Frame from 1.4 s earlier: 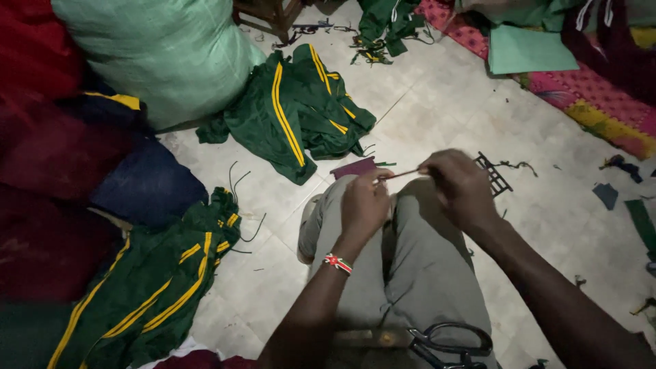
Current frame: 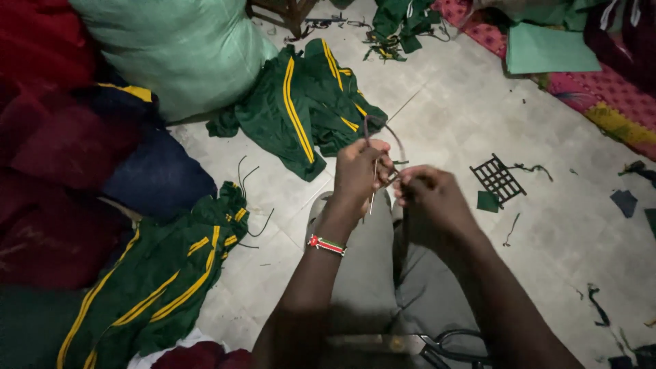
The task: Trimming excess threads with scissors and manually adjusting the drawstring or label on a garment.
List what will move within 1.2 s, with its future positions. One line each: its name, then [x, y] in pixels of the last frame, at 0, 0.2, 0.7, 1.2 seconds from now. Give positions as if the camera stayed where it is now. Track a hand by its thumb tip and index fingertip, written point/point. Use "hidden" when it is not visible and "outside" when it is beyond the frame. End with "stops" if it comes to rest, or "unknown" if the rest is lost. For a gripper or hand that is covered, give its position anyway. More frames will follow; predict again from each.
maroon drawstring cord: [395, 164] [376, 154] [379, 154] [366, 173]
thin metal threading needle: [373, 190] [382, 205] [377, 215] [384, 212]
left hand: [380, 153]/[388, 151] [379, 160]/[383, 159] [375, 154]/[385, 166] [364, 156]/[383, 162]
right hand: [406, 182]/[400, 178] [388, 172]/[377, 156] [389, 162]/[386, 169] [414, 145]/[390, 164]

